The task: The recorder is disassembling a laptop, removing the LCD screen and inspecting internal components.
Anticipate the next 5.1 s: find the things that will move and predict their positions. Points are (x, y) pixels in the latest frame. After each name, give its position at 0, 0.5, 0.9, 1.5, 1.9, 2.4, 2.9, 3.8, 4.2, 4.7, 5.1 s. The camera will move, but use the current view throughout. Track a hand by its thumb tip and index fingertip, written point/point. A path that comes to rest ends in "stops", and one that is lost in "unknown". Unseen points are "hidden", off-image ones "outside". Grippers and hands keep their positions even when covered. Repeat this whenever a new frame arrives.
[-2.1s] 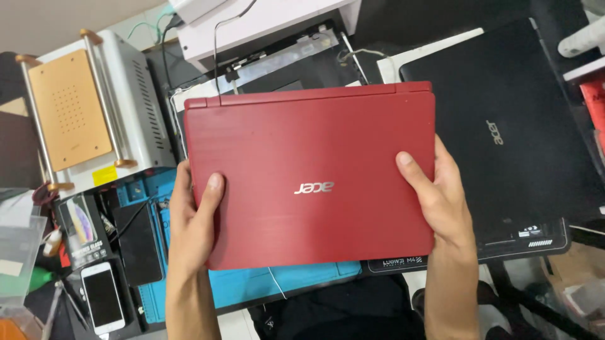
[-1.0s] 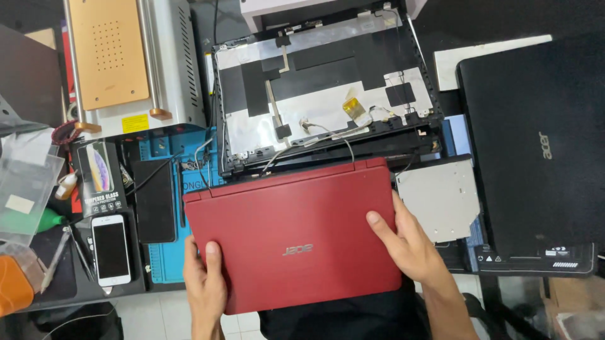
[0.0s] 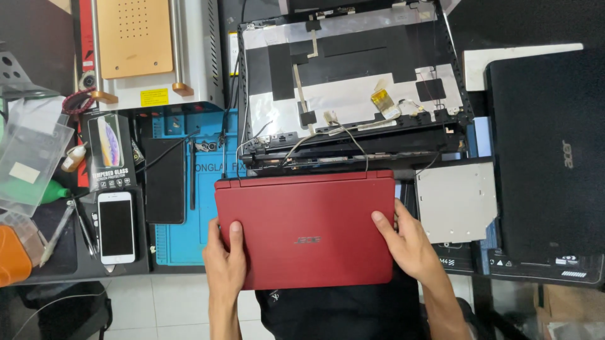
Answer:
red Acer laptop lid: (306, 231) (316, 217) (314, 218) (310, 242) (304, 243) (304, 240) (305, 235) stops
black laptop casing stack with foil lining: (350, 80) (350, 80) (350, 80) (350, 80) (350, 80) (350, 80) (334, 90) (339, 99) (338, 96) (336, 91) (336, 92)
left hand: (237, 221)/(232, 215) (247, 210)/(236, 204) (244, 208)/(234, 201) (238, 226)/(228, 220) (235, 225)/(222, 224) (229, 181)/(214, 179) (251, 94)/(229, 95) (245, 100)/(230, 106) (251, 107)/(237, 109) (254, 107)/(234, 106) (250, 106)/(232, 105)
right hand: (377, 212)/(374, 196) (383, 200)/(392, 187) (375, 208)/(391, 191) (369, 221)/(387, 212) (362, 221)/(384, 217) (372, 220)/(391, 219) (429, 52)/(442, 57) (434, 86)/(432, 102) (432, 92)/(428, 94) (434, 86)/(427, 82) (430, 85)/(427, 80)

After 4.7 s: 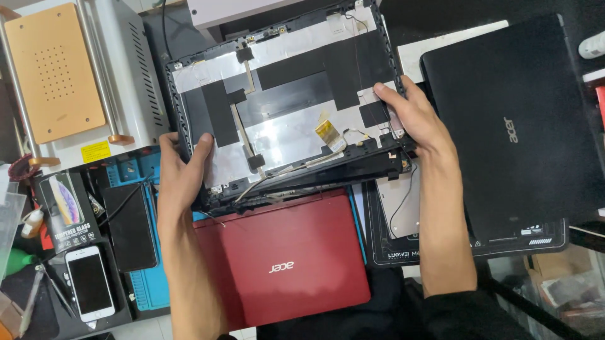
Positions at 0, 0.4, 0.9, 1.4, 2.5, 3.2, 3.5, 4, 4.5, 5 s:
black laptop casing stack with foil lining: (285, 109) (286, 109) (284, 106) (282, 103) (303, 91) (294, 88) (322, 87) (414, 75) (479, 98) (526, 118)
left hand: (207, 137)/(189, 139) (203, 137)/(187, 138) (199, 138)/(188, 139) (195, 141)/(184, 142) (217, 134)/(207, 136) (200, 130)/(191, 131) (226, 121)/(215, 119) (298, 97)/(282, 93) (365, 105)/(346, 90) (426, 100)/(400, 85)
right hand: (380, 89)/(377, 83) (376, 88)/(378, 80) (377, 85)/(379, 74) (380, 78)/(375, 69) (401, 65)/(396, 52) (402, 56)/(396, 41) (435, 60)/(428, 41) (536, 80)/(525, 67) (599, 125)/(592, 106) outside

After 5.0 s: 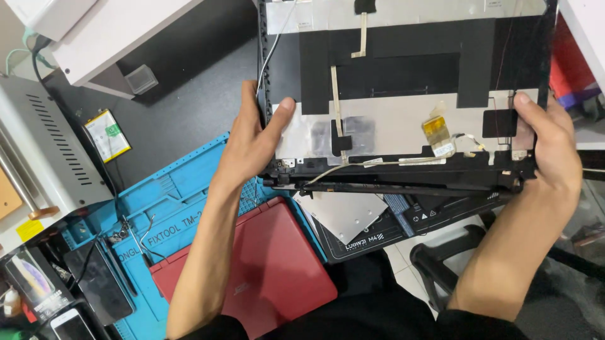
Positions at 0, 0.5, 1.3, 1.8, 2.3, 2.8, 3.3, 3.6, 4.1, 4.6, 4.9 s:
red Acer laptop lid: (246, 274) (246, 274) (246, 274) (246, 274) (246, 274) (246, 274) (246, 274) (246, 274) (246, 274) (246, 274) (261, 282)
black laptop casing stack with foil lining: (399, 80) (380, 54) (379, 32) (381, 58) (450, 118) (467, 113) (464, 110) (461, 111) (459, 115) (421, 103) (421, 103)
thin white wire: hidden hidden hidden hidden hidden hidden hidden hidden (311, 157) (287, 150) (284, 142)
left hand: (290, 102)/(270, 93) (250, 56)/(237, 52) outside outside (388, 31)/(369, 29) (404, 10)/(386, 21) (404, 6)/(387, 13) (401, 5)/(381, 15) (307, 42)/(297, 44) (281, 184)/(267, 181) (273, 180)/(266, 179)
right hand: (520, 99)/(510, 89) (510, 78)/(498, 65) (537, 57)/(519, 60) (520, 123)/(505, 116) (519, 212)/(517, 197) (523, 213)/(525, 198) (515, 218)/(527, 194) (503, 216)/(514, 208) (510, 213)/(513, 212) (381, 245)/(390, 249) (280, 241)/(291, 212)

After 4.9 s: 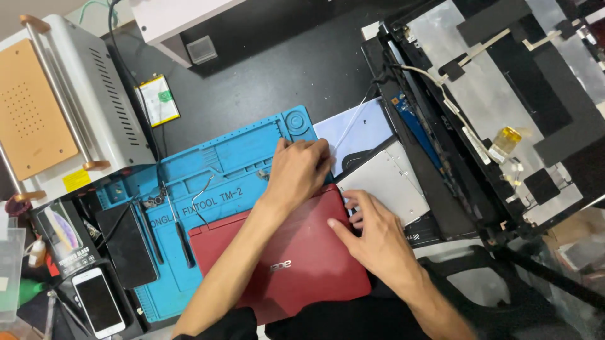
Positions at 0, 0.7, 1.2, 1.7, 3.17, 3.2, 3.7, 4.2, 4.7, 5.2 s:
red Acer laptop lid: (280, 260) (280, 254) (279, 253) (280, 254) (278, 254) (277, 254) (282, 250) (295, 254) (289, 253) (273, 256)
thin white wire: (352, 123) (350, 117) (348, 118) (349, 115) (344, 111) (344, 112) (325, 91) (592, 126) (547, 120) (547, 120)
left hand: (329, 160)/(322, 157) (324, 161)/(320, 148) (322, 161)/(317, 151) (322, 161)/(316, 152) (310, 156)/(310, 149) (307, 156)/(309, 147) (332, 22)/(328, 15) outside (352, 122)/(354, 87) (188, 262)/(178, 256)
right hand: (332, 222)/(345, 195) (322, 230)/(342, 178) (323, 224)/(344, 171) (323, 227)/(341, 172) (319, 227)/(340, 194) (319, 226)/(340, 196) (319, 211)/(336, 189) (319, 208)/(332, 187) (318, 202)/(324, 172) (313, 202)/(316, 176)

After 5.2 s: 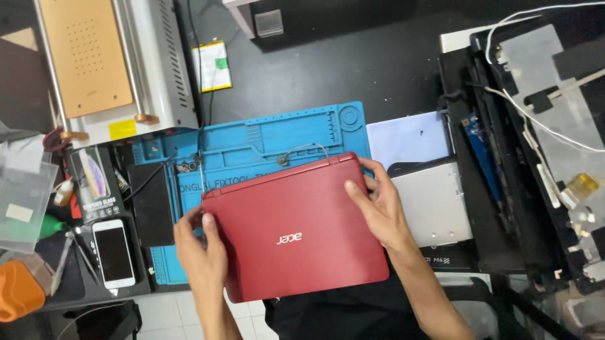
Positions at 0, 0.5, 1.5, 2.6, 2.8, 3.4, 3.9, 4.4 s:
red Acer laptop lid: (292, 229) (284, 219) (295, 205) stops
silver optical drive: (430, 205) (430, 205) (446, 211) (417, 195) (525, 149) outside outside outside
left hand: (209, 216)/(199, 208) (215, 211)/(192, 198) (459, 246)/(459, 171) (412, 155)/(406, 152) (533, 86)/(521, 68) outside outside outside/(543, 21)
right hand: (346, 184)/(353, 160) (347, 180)/(357, 155) (499, 207)/(515, 184) (579, 211)/(601, 183) outside outside outside outside

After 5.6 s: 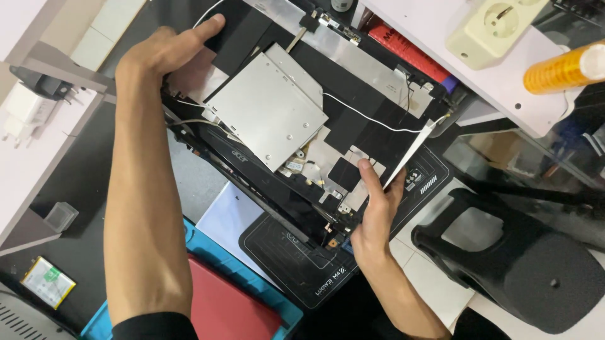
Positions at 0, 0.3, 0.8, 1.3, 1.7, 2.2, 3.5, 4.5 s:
red Acer laptop lid: (216, 307) (216, 307) (216, 307) (216, 307) (216, 307) (216, 307) (216, 307) outside
black laptop casing stack with foil lining: (304, 104) (297, 99) (295, 95) (295, 94) (299, 93) (296, 94) (298, 101) (298, 101)
black printed work mat: (326, 241) (326, 241) (326, 241) (326, 241) (326, 241) (326, 241) (357, 235) (310, 256)
left hand: (218, 24)/(196, 57) (218, 13)/(201, 49) (213, 9)/(195, 56) (207, 10)/(186, 21) (206, 16)/(187, 20) (202, 33)/(189, 15) (272, 255)/(252, 243) (169, 335)/(144, 328)
right hand: (364, 166)/(385, 147) (358, 162)/(383, 145) (357, 156)/(380, 137) (359, 166)/(373, 139) (360, 165)/(374, 137) (376, 167)/(392, 136) (435, 167)/(450, 156) (266, 270)/(259, 253)

